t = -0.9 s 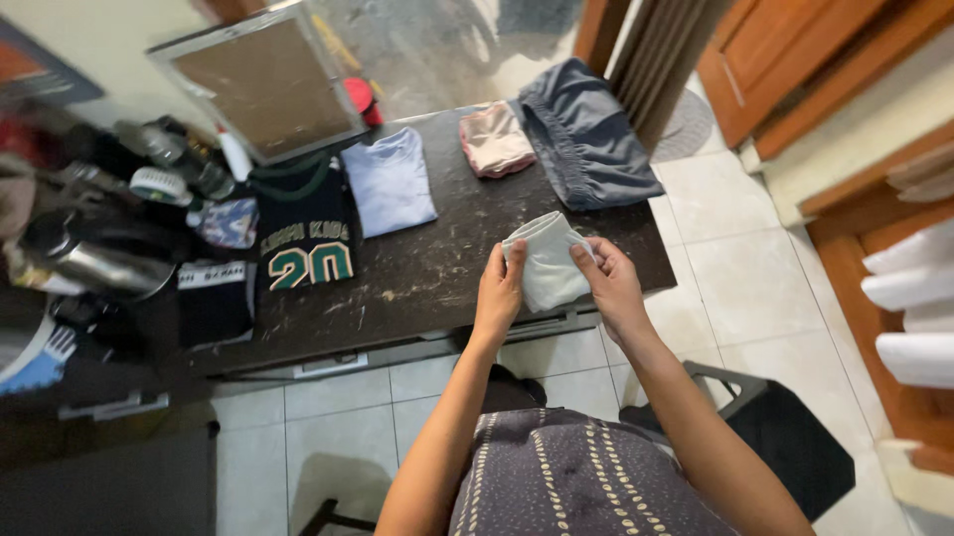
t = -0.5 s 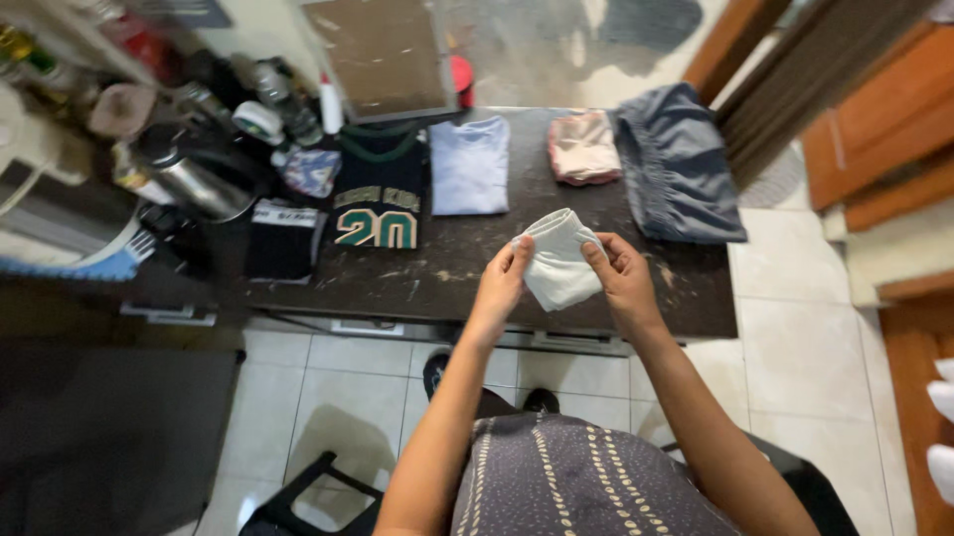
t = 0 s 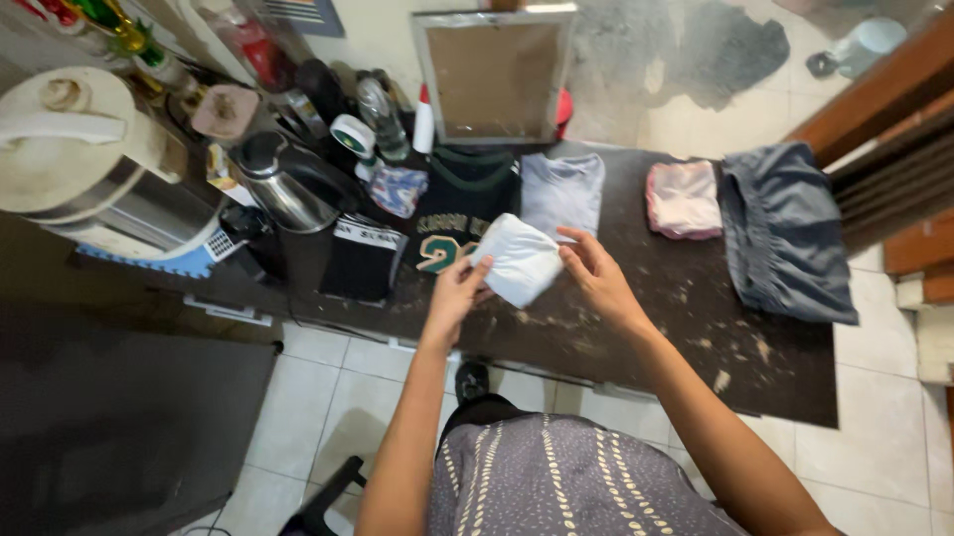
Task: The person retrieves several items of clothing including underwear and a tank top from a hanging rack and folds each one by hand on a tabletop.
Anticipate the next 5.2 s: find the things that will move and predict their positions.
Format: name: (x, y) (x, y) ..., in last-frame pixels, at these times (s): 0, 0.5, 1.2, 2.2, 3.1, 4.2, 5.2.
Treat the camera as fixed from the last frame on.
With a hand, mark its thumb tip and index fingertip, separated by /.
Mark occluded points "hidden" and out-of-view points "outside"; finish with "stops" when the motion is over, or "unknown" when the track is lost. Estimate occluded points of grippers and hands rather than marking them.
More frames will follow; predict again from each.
folded white underwear: (517, 259) (407, 191) (403, 177) (394, 160) (407, 167) (422, 156) hidden
left hand: (488, 260)/(494, 263) (394, 195)/(399, 205) (392, 189)/(400, 197) (422, 189)/(401, 157) (425, 191)/(416, 167) outside unknown
right hand: (563, 252)/(557, 234) (505, 210)/(498, 205) (475, 216)/(469, 219) (468, 219)/(461, 223) (482, 233)/(477, 235) outside unknown

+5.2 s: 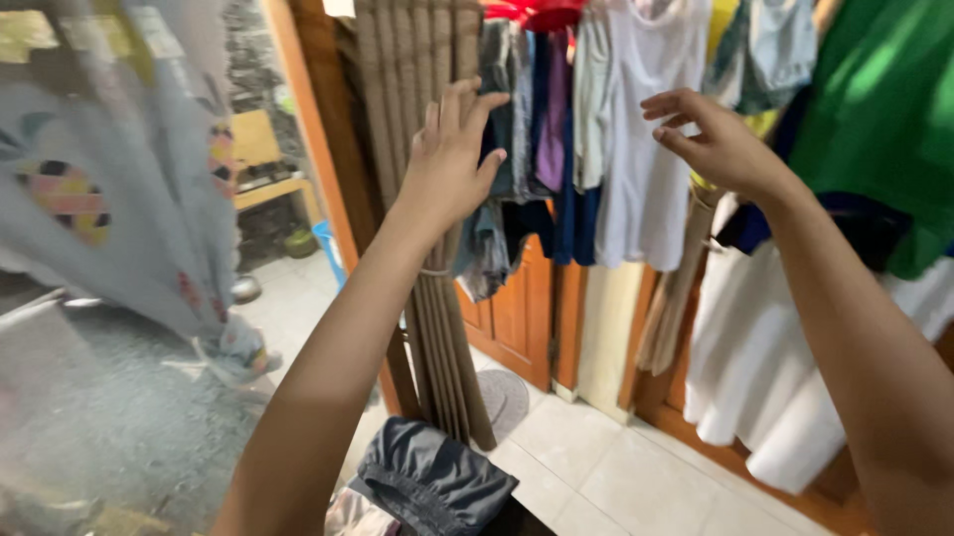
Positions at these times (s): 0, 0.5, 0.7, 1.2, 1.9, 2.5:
white and teal patterned underwear: (768, 52) (768, 52) (768, 52) outside outside outside
left hand: (502, 155)/(500, 96) (547, 149)/(554, 113) (580, 122)/(591, 96) outside outside outside
right hand: (656, 133)/(647, 106) (728, 107)/(737, 75) (765, 66)/(771, 34) outside outside outside

